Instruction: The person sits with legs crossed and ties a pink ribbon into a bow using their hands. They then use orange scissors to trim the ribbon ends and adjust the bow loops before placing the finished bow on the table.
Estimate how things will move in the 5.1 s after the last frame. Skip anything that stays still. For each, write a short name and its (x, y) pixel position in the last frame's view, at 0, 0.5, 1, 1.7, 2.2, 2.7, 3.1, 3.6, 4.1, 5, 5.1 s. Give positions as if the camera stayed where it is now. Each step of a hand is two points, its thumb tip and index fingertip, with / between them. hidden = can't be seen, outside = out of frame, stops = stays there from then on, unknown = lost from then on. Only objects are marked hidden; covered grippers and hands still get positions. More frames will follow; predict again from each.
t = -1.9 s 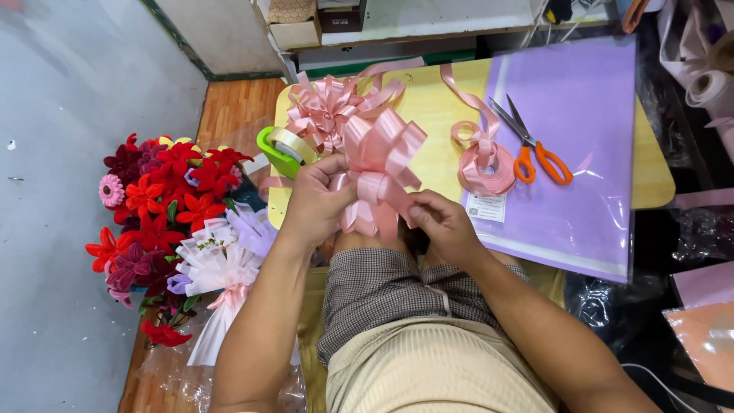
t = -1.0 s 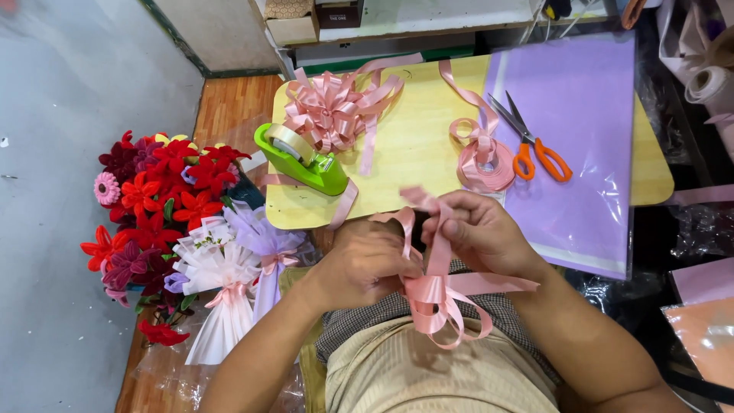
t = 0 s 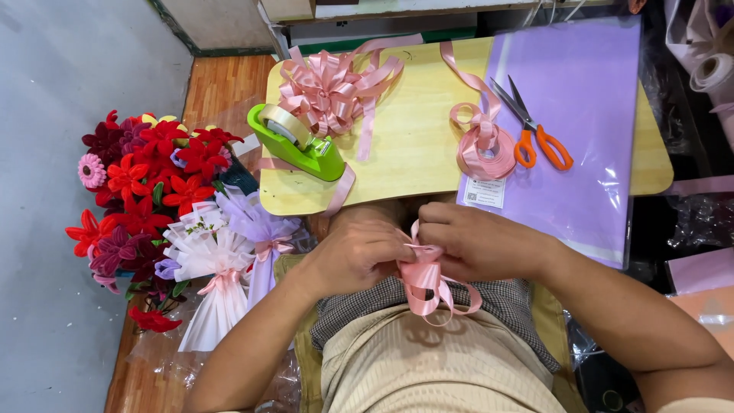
pink ribbon bow: (427, 275) (440, 270) (440, 269) (440, 265) (445, 267) (439, 265) (407, 221) (395, 211) stops
left hand: (404, 257)/(417, 257) (416, 262)/(425, 264) (413, 267)/(421, 262) (417, 266)/(419, 264) (423, 270)/(425, 270) (425, 263)/(424, 262) (395, 228)/(394, 217) (392, 215)/(388, 202) (385, 216)/(379, 205) (393, 209)/(389, 191) (393, 211)/(389, 194)
right hand: (426, 260)/(422, 248) (446, 198)/(425, 222) (410, 203)/(417, 234) (405, 214)/(389, 206) (421, 216)/(399, 201) (436, 249)/(425, 242) (443, 224)/(429, 225) (461, 212)/(450, 201) (438, 221)/(431, 214) (403, 245)/(419, 232) (409, 233)/(426, 234)

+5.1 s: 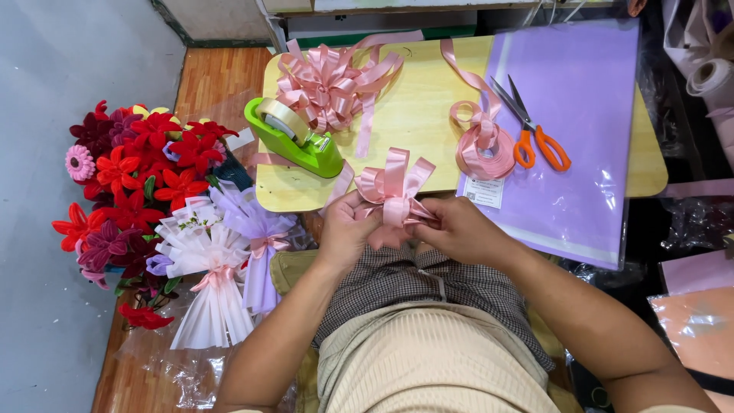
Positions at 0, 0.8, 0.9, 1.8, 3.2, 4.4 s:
pink ribbon bow: (395, 205) (370, 200) (368, 198) (368, 197) (395, 210) (404, 210)
left hand: (393, 210)/(388, 192) (373, 201)/(364, 183) (370, 206)/(361, 186) (369, 196)/(359, 177) (392, 215)/(385, 201) (402, 217)/(398, 212)
right hand: (409, 231)/(425, 233) (438, 212)/(440, 225) (437, 211)/(444, 224) (475, 212)/(462, 211) (414, 220)/(434, 227) (413, 218)/(410, 216)

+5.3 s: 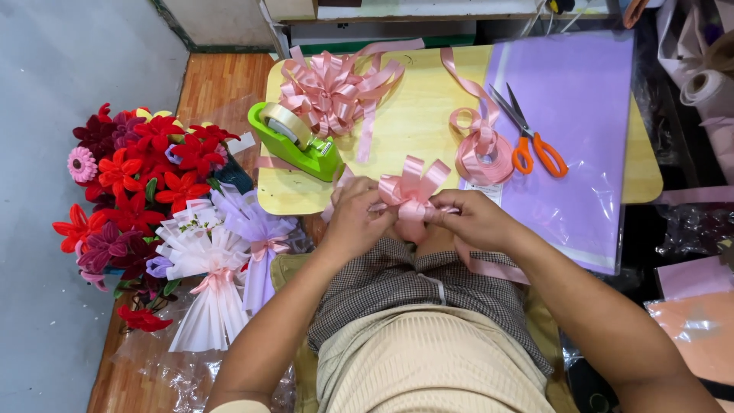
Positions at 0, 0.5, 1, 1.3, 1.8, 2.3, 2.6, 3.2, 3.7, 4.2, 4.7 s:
pink ribbon bow: (412, 205) (392, 206) (387, 213) (390, 214) (396, 217) (390, 221) (391, 220) (394, 221) (400, 218) (406, 222) (409, 219)
left hand: (397, 212)/(392, 209) (384, 213)/(388, 201) (376, 226)/(381, 214) (392, 218)/(395, 205) (392, 221)/(388, 205) (382, 221)/(384, 208) (381, 224)/(383, 210) (391, 228)/(393, 209) (394, 228)/(391, 223) (404, 226)/(407, 220) (405, 222)/(381, 239)
right hand: (427, 215)/(421, 211) (438, 226)/(445, 215) (443, 212)/(440, 219) (426, 217)/(436, 223) (421, 217)/(416, 213) (404, 249)/(404, 226) (405, 237)/(416, 233) (416, 237)/(424, 250) (415, 225)/(431, 240) (414, 230)/(414, 231) (412, 216)/(413, 226)

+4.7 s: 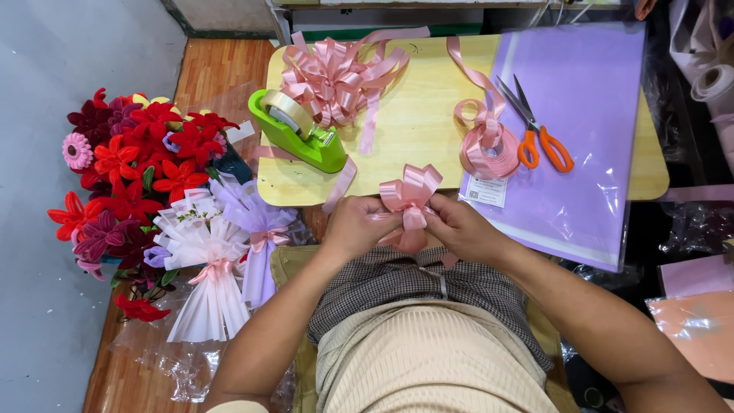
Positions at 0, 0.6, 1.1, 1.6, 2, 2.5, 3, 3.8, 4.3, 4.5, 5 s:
pink ribbon bow: (412, 212) (412, 207) (417, 226) (413, 234) (375, 215) (386, 247) (379, 216) (394, 186) (410, 223) (405, 241) (403, 212)
left hand: (408, 215)/(383, 232) (404, 210)/(385, 219) (413, 233)/(389, 247) (403, 246)/(365, 263) (364, 204)/(351, 230) (378, 254)/(330, 276) (357, 213)/(353, 229) (369, 180)/(374, 197) (400, 207)/(401, 205) (396, 196)/(397, 184) (386, 201)/(375, 191)
right hand: (415, 209)/(416, 219) (416, 213)/(417, 223) (430, 231)/(439, 243) (418, 243)/(438, 263) (442, 217)/(429, 216) (468, 250)/(532, 252) (457, 193)/(450, 189) (401, 244)/(391, 231) (425, 227)/(414, 213) (428, 237)/(421, 233) (418, 244)/(412, 193)

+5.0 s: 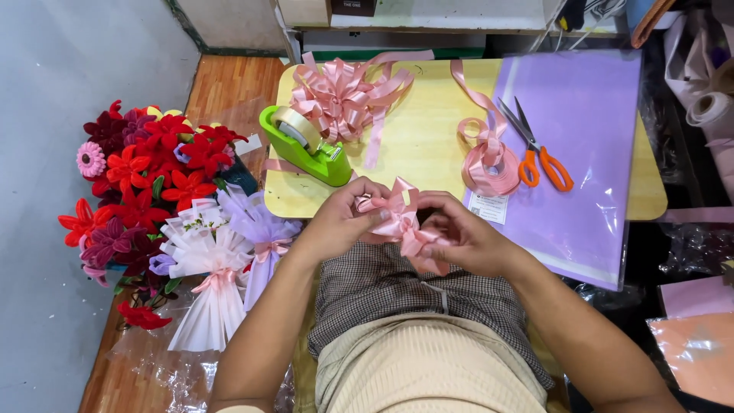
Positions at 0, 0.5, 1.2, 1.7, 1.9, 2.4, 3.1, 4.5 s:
pink ribbon bow: (406, 225) (404, 239) (404, 242) (410, 208) (403, 214) (401, 214) (410, 208) (398, 218)
left hand: (390, 214)/(380, 204) (395, 236)/(388, 225) (407, 212)/(412, 211) (387, 203)/(390, 209) (384, 198)/(389, 191) (381, 224)/(365, 176) (399, 203)/(390, 216) (388, 202)/(396, 202)
right hand: (420, 257)/(416, 207) (415, 255)/(412, 247) (396, 231)/(402, 246) (424, 205)/(422, 225) (423, 209)/(419, 229) (417, 212)/(407, 206) (418, 204)/(420, 205) (418, 232)/(406, 226)

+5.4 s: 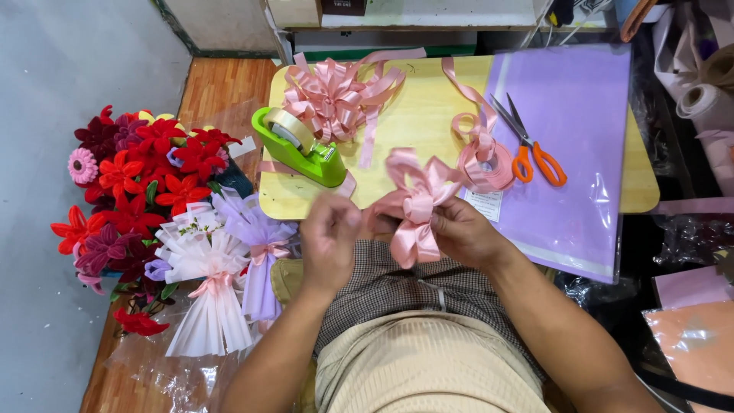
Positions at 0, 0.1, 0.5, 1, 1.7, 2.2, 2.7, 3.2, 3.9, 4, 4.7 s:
pink ribbon bow: (417, 206) (417, 205) (413, 213) (412, 224) (420, 229) (422, 237) (416, 232) (422, 221) (411, 224) (411, 226) (411, 209)
left hand: (359, 207)/(360, 210) (413, 260)/(397, 228) (422, 261)/(412, 248) (402, 244)/(396, 222) (407, 249)/(393, 256) (394, 261)/(386, 276) (387, 204)/(390, 204) (404, 231)/(389, 229) (411, 229)/(406, 224) (411, 225)/(411, 222) (383, 200)/(376, 176)
right hand: (427, 221)/(413, 200) (422, 224)/(409, 201) (417, 229)/(406, 212) (410, 235)/(408, 231) (406, 236)/(431, 245) (424, 248)/(432, 259) (417, 250)/(420, 249) (412, 232)/(419, 240) (406, 242)/(414, 232) (404, 237)/(407, 231) (404, 208)/(413, 217)

